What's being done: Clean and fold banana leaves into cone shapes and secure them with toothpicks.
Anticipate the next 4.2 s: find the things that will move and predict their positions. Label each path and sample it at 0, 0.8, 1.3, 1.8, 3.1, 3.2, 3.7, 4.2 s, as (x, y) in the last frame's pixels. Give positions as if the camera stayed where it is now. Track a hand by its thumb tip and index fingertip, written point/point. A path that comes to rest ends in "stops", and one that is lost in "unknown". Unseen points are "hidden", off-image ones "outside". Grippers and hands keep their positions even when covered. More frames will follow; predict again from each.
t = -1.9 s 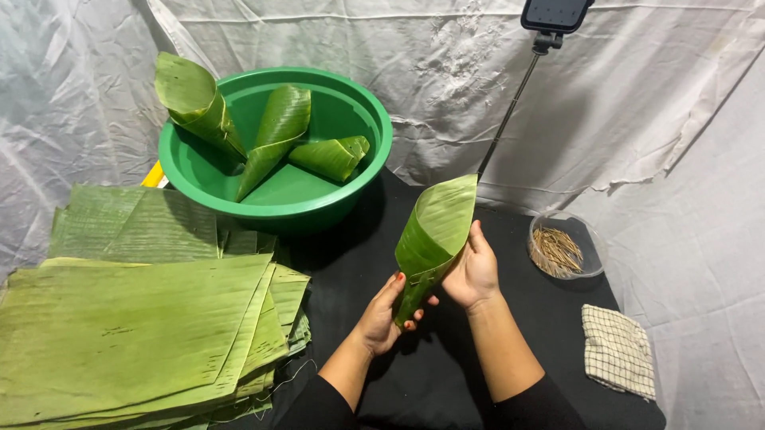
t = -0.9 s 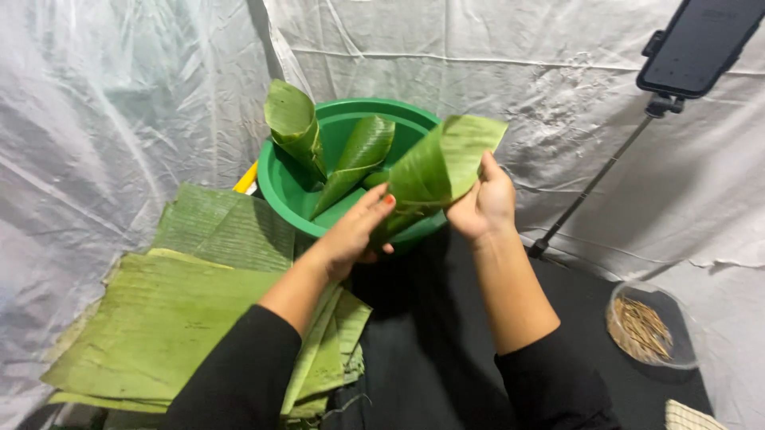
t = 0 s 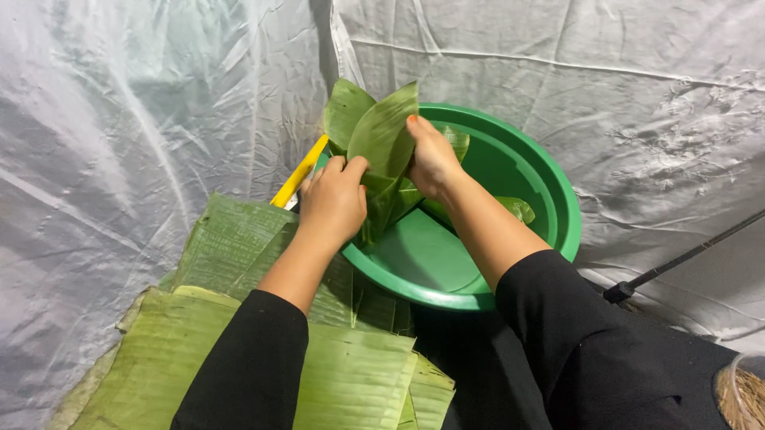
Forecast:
banana leaf cone: (382, 155) (371, 134) (363, 143) (363, 145) (374, 183) stops
banana leaf cone: (452, 143) (430, 168) (414, 125) (421, 130) (465, 179) stops
green plastic basin: (448, 209) (448, 209) (448, 209) (448, 209) (441, 208) (442, 207) (446, 226) (446, 226)
left hand: (358, 191)/(365, 172) (349, 154)/(352, 163) (345, 167)/(348, 176) (358, 171)/(351, 177) (354, 184)/(362, 160) (357, 185)/(363, 161) (306, 154)/(300, 141) (157, 325)/(144, 300)
right hand: (411, 114)/(405, 108) (448, 134)/(456, 117) (430, 109)/(414, 101) (432, 112)/(397, 79) (476, 136)/(482, 119) (496, 138)/(508, 118) (511, 180)/(522, 157) (451, 305)/(454, 273)

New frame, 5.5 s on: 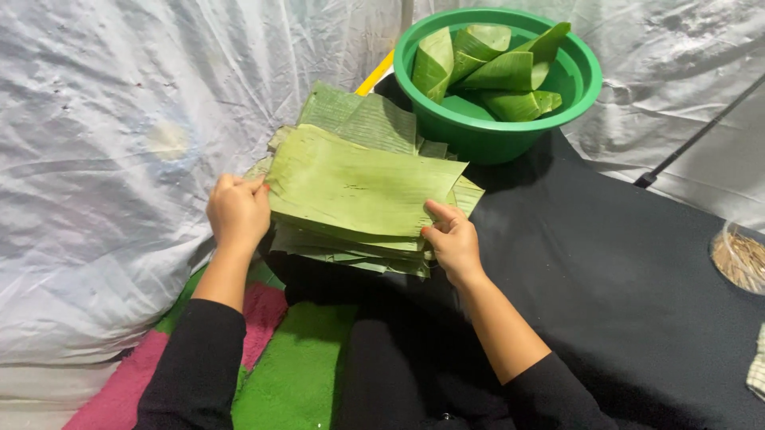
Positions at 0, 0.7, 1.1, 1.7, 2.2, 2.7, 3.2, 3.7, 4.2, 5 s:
flat banana leaf sheet: (359, 185) (510, 226) (592, 267) (599, 293) (604, 296) (605, 296) (601, 294) (602, 296) stops
white checkered cloth: (758, 364) (758, 364) (758, 364) (758, 364) outside outside (622, 304) (715, 345) (616, 284) (628, 280)
left hand: (263, 190)/(263, 183) (416, 210)/(420, 204) (494, 253)/(501, 239) (518, 282)/(515, 276) (527, 266)/(534, 258) (531, 274)/(538, 267) (528, 276)/(537, 265) (532, 279)/(541, 268) stops
right hand: (422, 233)/(427, 201) (561, 288)/(587, 253) (643, 339)/(674, 305) (672, 366)/(672, 332) (737, 367)/(752, 354) outside (589, 304)/(599, 279) (683, 321)/(678, 315) (581, 277)/(591, 258) (605, 271)/(605, 253)

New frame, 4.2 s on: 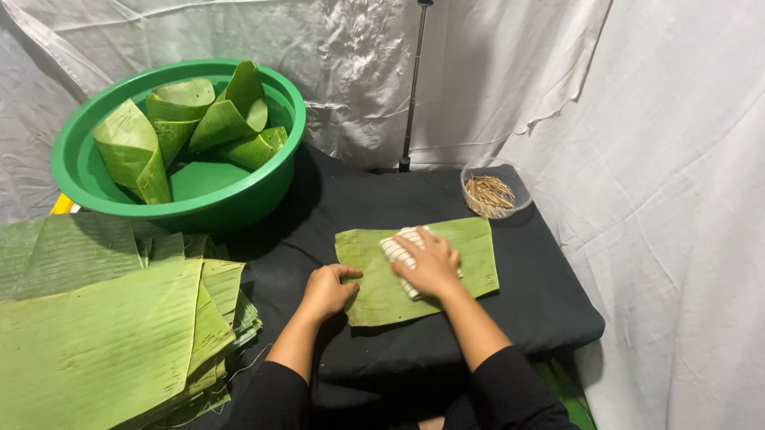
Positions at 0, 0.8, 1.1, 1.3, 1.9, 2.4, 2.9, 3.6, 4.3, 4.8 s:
white checkered cloth: (415, 256) (422, 246) (474, 234) (475, 235) (463, 271) (490, 265) (497, 244) (456, 239) (424, 263) (498, 256)
right hand: (393, 261)/(395, 238) (408, 244)/(402, 227) (459, 230)/(456, 213) (460, 232)/(459, 216) (446, 272)/(444, 251) (423, 273)/(418, 252) (499, 258)/(495, 238) (439, 239)/(449, 221) (412, 278)/(415, 251) (483, 260)/(489, 245)

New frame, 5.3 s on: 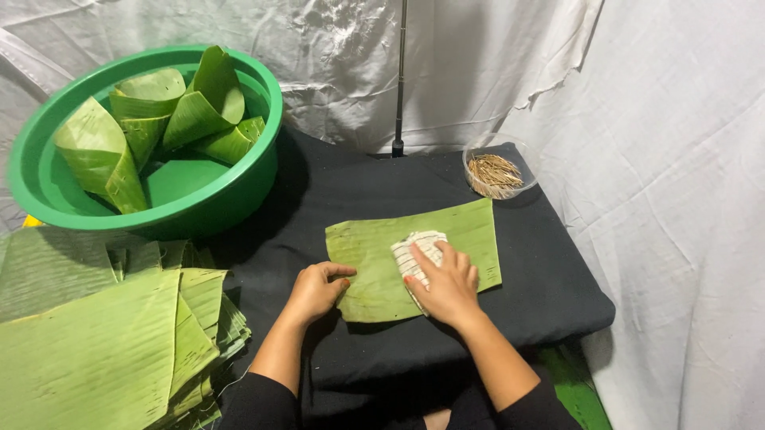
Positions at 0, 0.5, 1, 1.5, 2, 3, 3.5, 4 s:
white checkered cloth: (423, 265) (505, 248) (422, 270) (422, 270) (418, 256) (424, 265) (373, 279) (398, 259)
left hand: (345, 287)/(354, 275) (344, 288)/(353, 275) (343, 286)/(353, 272) (348, 283)/(353, 270) (463, 273)/(438, 240) (454, 286)/(451, 260) (403, 301)/(398, 279) (429, 277)/(421, 257)
right hand: (410, 276)/(411, 250) (489, 260)/(500, 228) (461, 256)/(465, 238) (488, 254)/(483, 245) (487, 255)/(478, 248) stops

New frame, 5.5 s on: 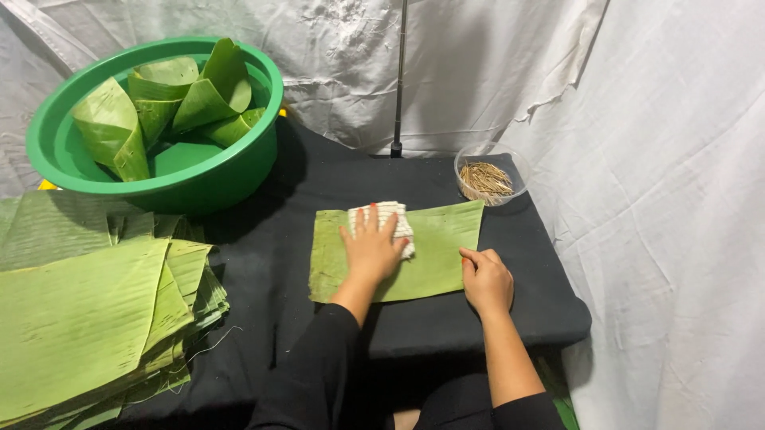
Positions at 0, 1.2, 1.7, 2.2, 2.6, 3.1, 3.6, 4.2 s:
white checkered cloth: (381, 229) (371, 266) (357, 242) (370, 264) (343, 247) (381, 280) (348, 258) (373, 255)
left hand: (407, 239)/(395, 217) (401, 283)/(395, 256) (377, 254)/(374, 230) (399, 279)/(394, 255) (364, 262)/(361, 236) (405, 300)/(396, 271) (366, 275)/(357, 246) (396, 269)/(387, 244)

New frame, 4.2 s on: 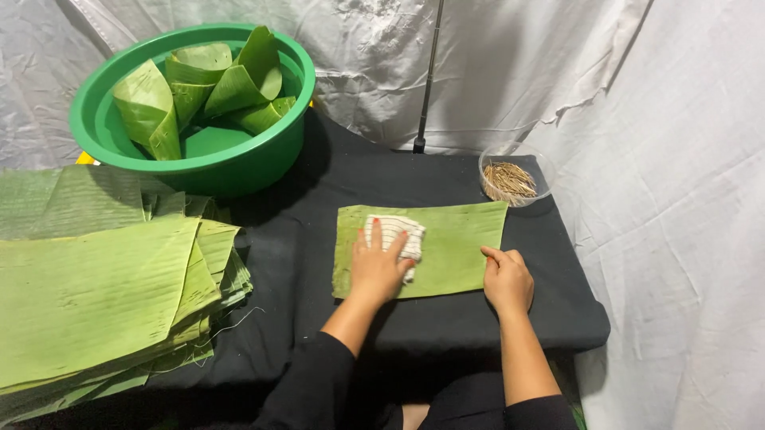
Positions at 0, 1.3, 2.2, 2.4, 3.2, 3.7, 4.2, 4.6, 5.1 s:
flat banana leaf sheet: (418, 250) (421, 249) (421, 252) (419, 252) (425, 249) (440, 259) (440, 270) (435, 252) (435, 254)
white checkered cloth: (393, 245) (305, 209) (281, 239) stops
left hand: (415, 260)/(406, 235) (318, 231)/(311, 203) (352, 301)/(361, 277) (352, 297)/(354, 287) (357, 275)/(360, 275) (350, 253)/(359, 246) (346, 222)/(355, 211) (356, 205)/(362, 200) (353, 213)/(358, 208)
right hand: (489, 262)/(482, 253) (493, 261)/(486, 251) (494, 260)/(494, 249) (497, 265)/(499, 247) (505, 282)/(496, 273) (536, 274)/(528, 270) (529, 245)/(529, 237) (499, 222)/(500, 216) (497, 227)/(496, 222)

